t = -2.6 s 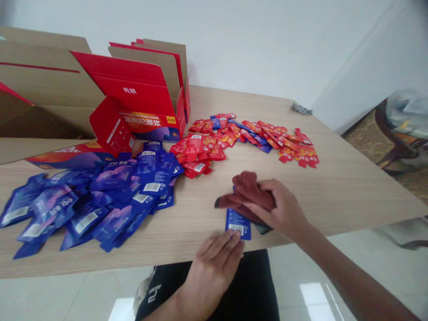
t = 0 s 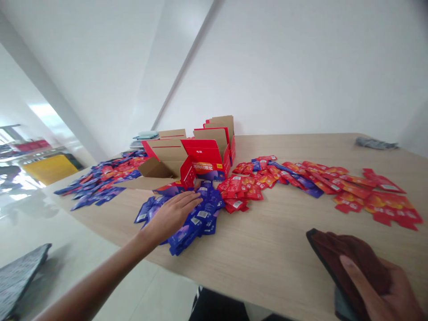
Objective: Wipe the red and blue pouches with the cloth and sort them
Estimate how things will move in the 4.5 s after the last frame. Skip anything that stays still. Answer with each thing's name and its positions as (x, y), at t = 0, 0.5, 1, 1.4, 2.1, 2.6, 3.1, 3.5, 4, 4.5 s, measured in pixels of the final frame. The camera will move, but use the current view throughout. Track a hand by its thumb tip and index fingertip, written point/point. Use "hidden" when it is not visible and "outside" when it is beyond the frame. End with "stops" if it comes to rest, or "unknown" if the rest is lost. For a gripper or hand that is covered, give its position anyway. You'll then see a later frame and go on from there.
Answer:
brown cloth: (348, 266) (347, 268) (346, 270) (333, 276) (323, 270) (328, 271) (375, 294) (365, 288) (346, 261) (260, 255)
blue pouch: (309, 186) (309, 186) (309, 186) (309, 186) (313, 185) (316, 184) (301, 231) (278, 247) (272, 246) (272, 241)
left hand: (190, 205)/(204, 199) (185, 220)/(199, 211) (204, 221)/(209, 215) (294, 203)/(283, 202) (319, 194)/(321, 186) (319, 196)/(320, 188) (307, 213)/(302, 216) (277, 239)/(279, 228) (266, 305)/(271, 279) (267, 306)/(272, 291)

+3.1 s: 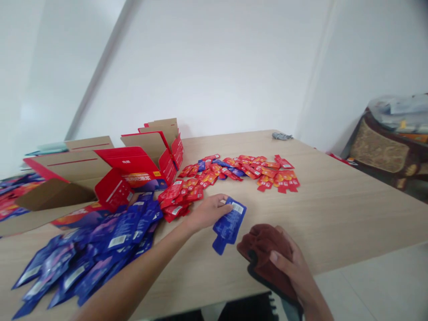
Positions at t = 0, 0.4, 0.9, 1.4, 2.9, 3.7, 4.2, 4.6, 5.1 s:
brown cloth: (266, 257) (264, 254) (258, 236) (194, 261) (212, 233) (245, 229) (254, 226) stops
blue pouch: (229, 223) (212, 245) (205, 247) (205, 243) (200, 258) (190, 276) (190, 267) (205, 263) (201, 263)
left hand: (231, 205)/(230, 208) (211, 238)/(214, 226) (197, 313)/(203, 282) (198, 314)/(204, 294) (196, 312)/(203, 293) outside/(187, 314) (176, 248)/(177, 249) (188, 246)/(192, 245) (199, 243)/(208, 235)
right hand: (271, 251)/(267, 236) (265, 243)/(262, 228) (258, 228)/(267, 225) (200, 263)/(204, 251) (212, 235)/(218, 225) (241, 224)/(258, 219) (251, 220)/(267, 220) stops

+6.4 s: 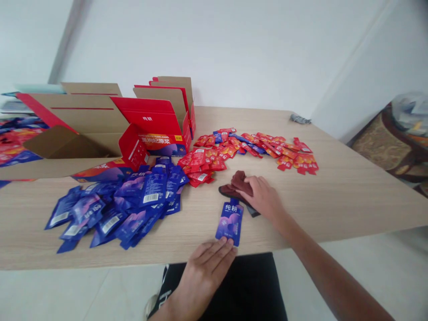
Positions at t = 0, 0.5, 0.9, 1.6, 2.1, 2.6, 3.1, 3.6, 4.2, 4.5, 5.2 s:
brown cloth: (239, 189) (232, 200) (223, 232) (266, 195) (271, 199) (270, 201) (269, 202) (259, 212) (250, 211) (251, 212) (259, 217)
blue pouch: (230, 223) (229, 225) (232, 212) (231, 220) (224, 246) (105, 185) (127, 188) (135, 188) stops
blue pouch: (256, 149) (256, 149) (256, 149) (256, 149) (256, 149) (256, 149) (256, 149) (256, 149) (257, 149) (258, 149) (267, 154)
left hand: (226, 263)/(238, 251) (226, 263)/(238, 251) (225, 262)/(236, 254) (234, 262)/(238, 240) (211, 274)/(224, 258) (120, 201)/(134, 188) (139, 207)/(143, 194) (214, 180)/(204, 188) (260, 157)/(261, 150) (261, 154)/(261, 148) (266, 146)/(259, 141)
right hand: (241, 193)/(244, 186) (235, 205)/(237, 196) (230, 234)/(234, 225) (268, 192)/(278, 191) (270, 194)/(281, 193) (269, 195)/(280, 196) (269, 196)/(279, 196) (261, 205)/(264, 201) (255, 211)/(258, 206) (257, 214)/(259, 205) (264, 215)/(267, 210)

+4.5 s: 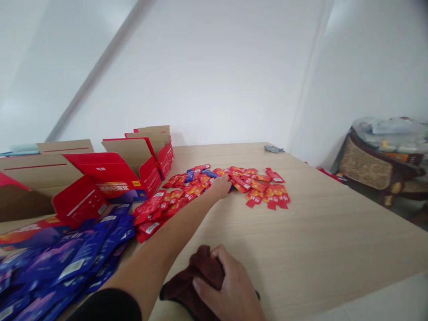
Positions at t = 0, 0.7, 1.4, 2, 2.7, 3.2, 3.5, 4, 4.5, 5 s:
brown cloth: (194, 282) (200, 290) (248, 276) (245, 260) (190, 237) (185, 260) (187, 244) (190, 242) (232, 261) (247, 260)
blue pouch: (227, 186) (212, 198) (174, 284) (171, 283) (164, 291) (154, 306) (158, 295) (157, 294) (164, 297) outside
left hand: (231, 192)/(231, 185) (209, 190)/(207, 183) (185, 279)/(190, 254) outside outside outside outside outside outside outside
right hand: (202, 284)/(208, 268) (205, 286)/(214, 276) (243, 264)/(251, 250) (244, 251)/(258, 249) (190, 240)/(197, 229) (184, 266)/(191, 251) (183, 256)/(193, 242) (192, 247)/(197, 236) (226, 261)/(250, 253) (243, 253)/(264, 253)

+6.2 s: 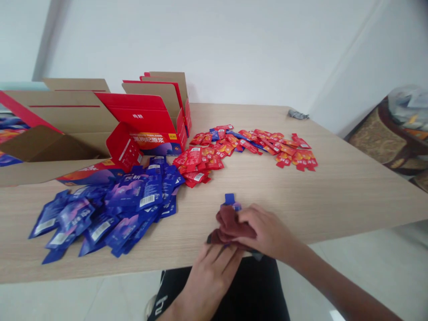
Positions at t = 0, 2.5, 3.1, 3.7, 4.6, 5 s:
brown cloth: (231, 228) (279, 198) (267, 214) (258, 212) (299, 216) (291, 209)
blue pouch: (231, 208) hidden hidden hidden (138, 188) (138, 188)
red pouch: hidden hidden hidden (252, 146) (243, 209) (240, 222)
left hand: (236, 263)/(244, 250) (159, 210)/(160, 199) (262, 166)/(253, 166) (256, 151)/(255, 145) (257, 203)/(247, 199) (242, 220)/(239, 197)
right hand: (239, 233)/(242, 220) (278, 194)/(285, 195) (267, 207)/(266, 204) (263, 215)/(264, 207) (309, 207)/(293, 199) (299, 194)/(292, 186)

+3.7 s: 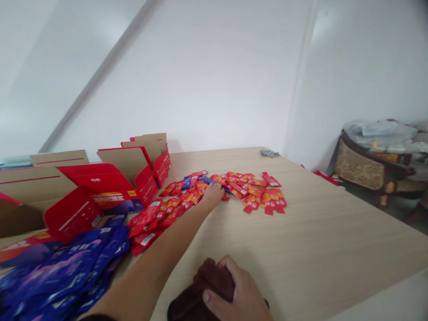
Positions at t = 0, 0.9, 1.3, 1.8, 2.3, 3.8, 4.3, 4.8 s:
brown cloth: (204, 292) (238, 299) (243, 283) (209, 270) (194, 257) (210, 243) (241, 266) (246, 266)
red pouch: (221, 193) (174, 293) (179, 316) (174, 316) (169, 320) (169, 319) outside outside
left hand: (225, 198)/(225, 191) (187, 282)/(188, 272) (182, 310)/(186, 269) outside outside outside outside (139, 300)/(148, 274)
right hand: (208, 299)/(215, 281) (242, 282)/(239, 268) (245, 259)/(247, 244) (204, 276)/(221, 264) (196, 262)/(201, 250) (208, 244)/(216, 237) (234, 260)/(258, 256) (238, 258)/(261, 255)

